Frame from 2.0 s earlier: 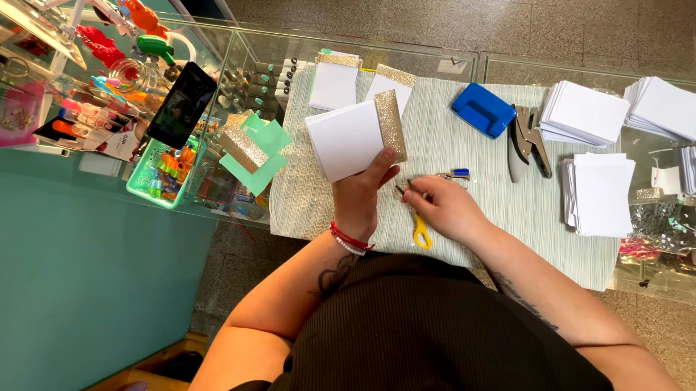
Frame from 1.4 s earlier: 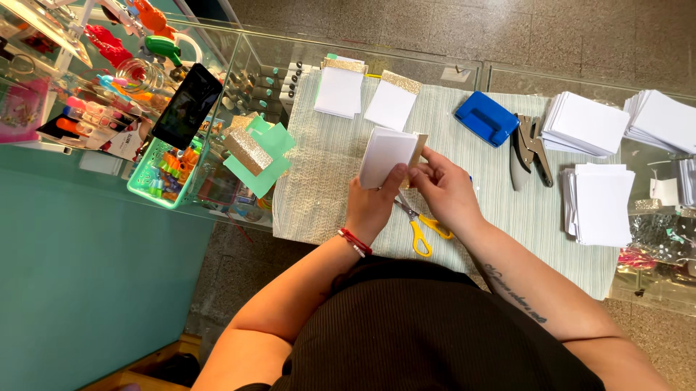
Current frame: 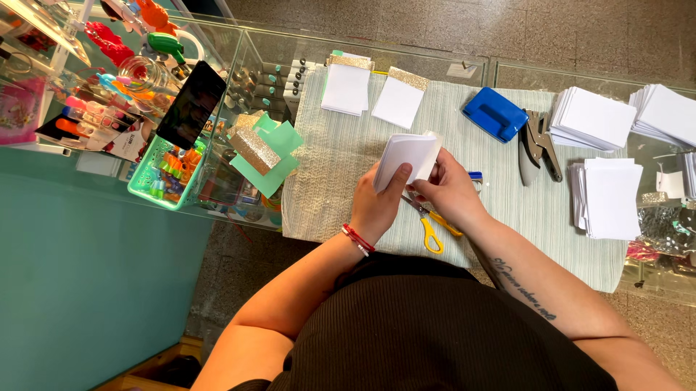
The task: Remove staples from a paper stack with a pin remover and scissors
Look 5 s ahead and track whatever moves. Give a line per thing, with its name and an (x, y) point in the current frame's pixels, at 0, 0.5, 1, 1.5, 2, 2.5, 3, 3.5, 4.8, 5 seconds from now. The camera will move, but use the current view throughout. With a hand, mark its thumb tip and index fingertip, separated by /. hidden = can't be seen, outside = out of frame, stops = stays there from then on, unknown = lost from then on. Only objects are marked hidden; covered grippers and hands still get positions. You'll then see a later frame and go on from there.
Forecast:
white paper stack: (405, 159) (377, 143) (362, 157) (354, 154) stops
gold glitter strip with white back: (433, 155) (437, 158) (435, 156) (424, 169) (408, 171) (429, 171) (426, 169) (424, 168) (405, 153) (403, 148)
left hand: (411, 162)/(402, 172) (383, 144)/(381, 157) (360, 159)/(320, 128) (416, 176)/(414, 179) (428, 182)/(422, 183) (414, 166)/(411, 170) (406, 171)/(406, 174) (398, 179)/(400, 184) (388, 171)/(383, 165) (395, 172)/(390, 169)
right hand: (414, 185)/(414, 157) (425, 180)/(429, 153) (429, 176)/(430, 164) (423, 186)/(421, 177) (439, 184)/(438, 164) (451, 182)/(452, 160) (450, 176)/(453, 153) (449, 162)/(462, 142) (415, 174)/(418, 166) (405, 186)/(408, 179)

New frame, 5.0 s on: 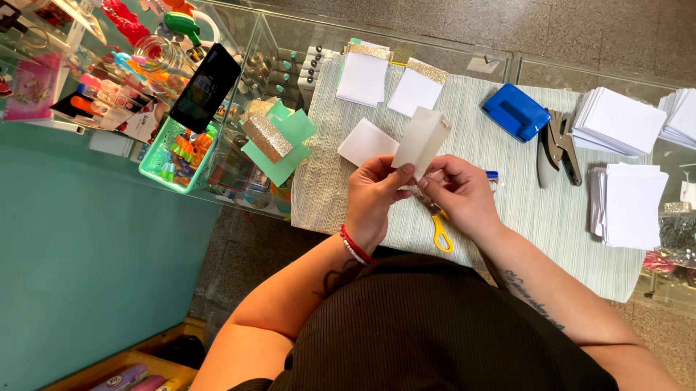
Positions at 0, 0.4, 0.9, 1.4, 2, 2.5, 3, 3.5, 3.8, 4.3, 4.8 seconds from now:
gold glitter strip with white back: (421, 142) (421, 138) (420, 150) (421, 159) (412, 155) (419, 157) (423, 158) (406, 151) (412, 153) (423, 154) (427, 172)
left hand: (411, 166)/(406, 163) (414, 164)/(410, 156) (422, 179)/(416, 173) (419, 186)/(414, 180) (423, 184)/(413, 177) (423, 185)/(417, 179) (424, 186)/(420, 180) (424, 184)/(418, 177) (427, 184)/(422, 178) (435, 188)/(432, 182) (389, 154)/(405, 150)
right hand: (420, 181)/(424, 174) (421, 186)/(424, 175) (431, 176)/(430, 173) (424, 185)/(424, 183) (425, 184)/(425, 180) (428, 182)/(427, 185) (430, 184)/(429, 186) (434, 185)/(429, 181) (435, 189)/(433, 181) (442, 190)/(442, 186) (464, 188)/(465, 184)

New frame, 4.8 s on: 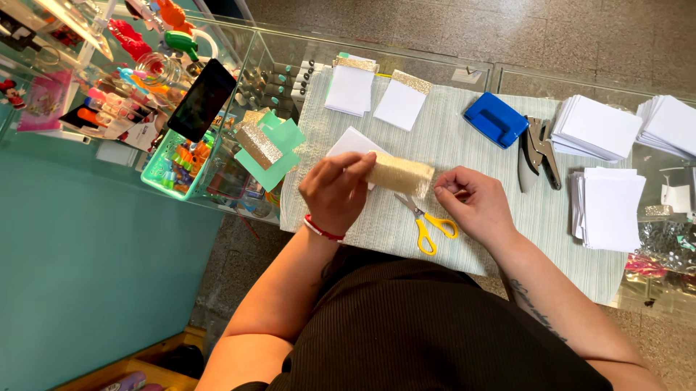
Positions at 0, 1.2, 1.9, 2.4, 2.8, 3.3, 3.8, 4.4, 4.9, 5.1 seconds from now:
white paper stack: (355, 146) (355, 146) (355, 146) (355, 146) (355, 146) (355, 146) (372, 165) (373, 156) (392, 175) (407, 166)
gold glitter strip with white back: (400, 175) (416, 196) (411, 196) (282, 138) (275, 129) stops
left hand: (362, 158)/(375, 154) (381, 172)/(390, 172) (367, 174)/(379, 177) (274, 158)/(258, 144) (279, 138)/(258, 123) (385, 197)/(394, 136) (385, 194)/(376, 151) (380, 173)/(369, 131) (401, 174)/(407, 167) (399, 191)/(402, 135)
right hand: (438, 191)/(439, 188) (446, 189)/(444, 187) (442, 186)/(438, 187) (460, 184)/(459, 186) (552, 199)/(550, 200) outside/(686, 270) (653, 222)/(656, 217) (496, 194)/(489, 184) (425, 187)/(419, 177) (427, 177)/(414, 178)

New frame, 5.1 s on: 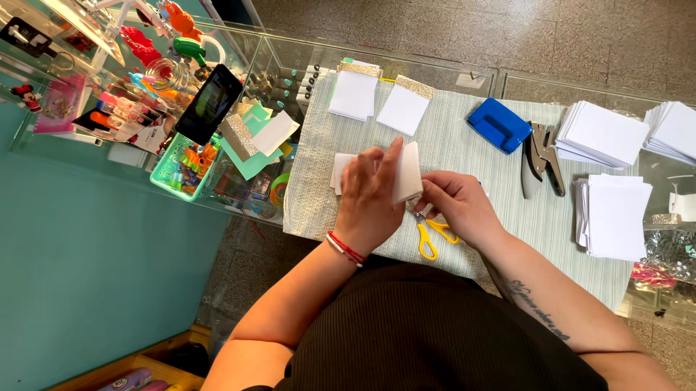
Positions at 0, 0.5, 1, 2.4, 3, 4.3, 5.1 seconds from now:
white paper stack: (406, 172) (396, 162) (384, 156) (544, 201) (594, 225) (617, 228) (610, 215)
left hand: (396, 196)/(399, 142) (394, 189)/(338, 135) (403, 180)/(405, 184) (577, 240)/(567, 245) (636, 270)/(616, 277) (676, 268)/(662, 273) (668, 257)/(652, 255)
right hand: (423, 183)/(411, 184) (431, 178)/(424, 178) (423, 191)/(417, 183) (578, 252)/(584, 257) (628, 284)/(635, 291) (672, 276)/(672, 277) outside

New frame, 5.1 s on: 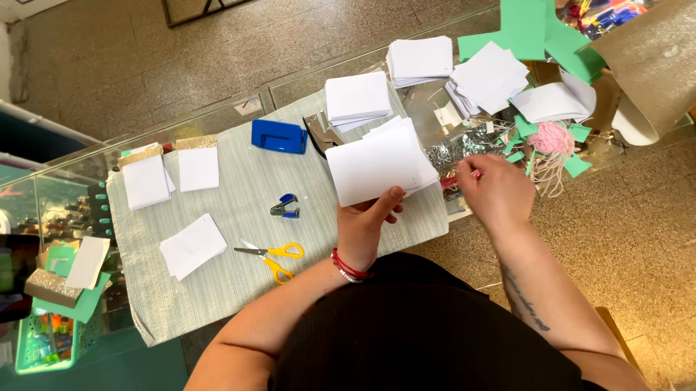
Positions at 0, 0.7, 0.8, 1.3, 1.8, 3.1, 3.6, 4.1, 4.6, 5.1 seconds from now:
white paper stack: (378, 166) (272, 198) (253, 206) (221, 259) (212, 293) (182, 290) (190, 282) (186, 290) (172, 301) (174, 301)
small blue staple remover: (286, 206) (286, 206) (286, 206) (286, 206) (286, 206) (233, 226) (230, 231) (223, 239) stops
left hand: (400, 188)/(396, 190) (293, 211)/(301, 216) (275, 221)/(282, 224) (213, 260)/(217, 253) (223, 280)/(224, 274) (181, 277)/(181, 271) (185, 274)/(191, 261) (171, 275)/(192, 261) (161, 280)/(184, 268) (166, 279)/(187, 269)
right hand: (458, 164)/(457, 168) (319, 200)/(313, 188) (295, 215)/(291, 201) (246, 241)/(241, 232) (223, 262)/(220, 255) (201, 269)/(190, 230) (196, 274)/(184, 238) (197, 268)/(170, 247) (193, 269)/(169, 251) (193, 264)/(167, 252)

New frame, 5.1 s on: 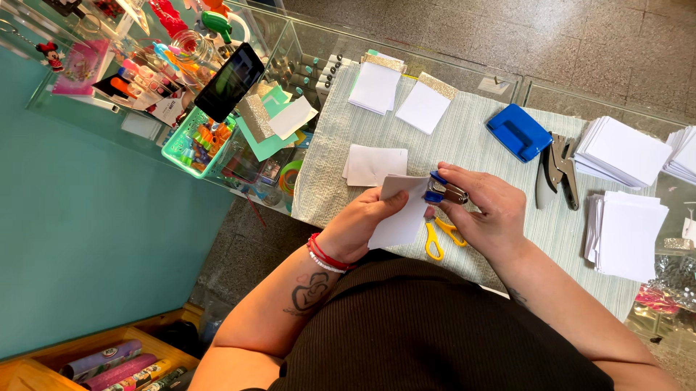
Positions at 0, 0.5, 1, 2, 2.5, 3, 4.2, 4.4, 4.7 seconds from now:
white paper stack: (399, 212) (400, 210) (401, 209) (399, 205) (397, 206) (394, 206) (397, 207) (398, 207) (405, 194)
left hand: (413, 192)/(427, 195) (414, 187)/(427, 194) (413, 187)/(427, 196) (402, 185)/(416, 189) (396, 187)/(411, 188) (393, 186)/(407, 188) (411, 180)/(423, 187) (414, 182)/(427, 187) (415, 188)/(429, 173)
right hand: (436, 195)/(441, 173) (435, 190)/(441, 167) (434, 191)/(439, 176) (435, 193)/(455, 163) (430, 200)/(445, 166) (427, 201)/(440, 169) (424, 203)/(437, 168) stops

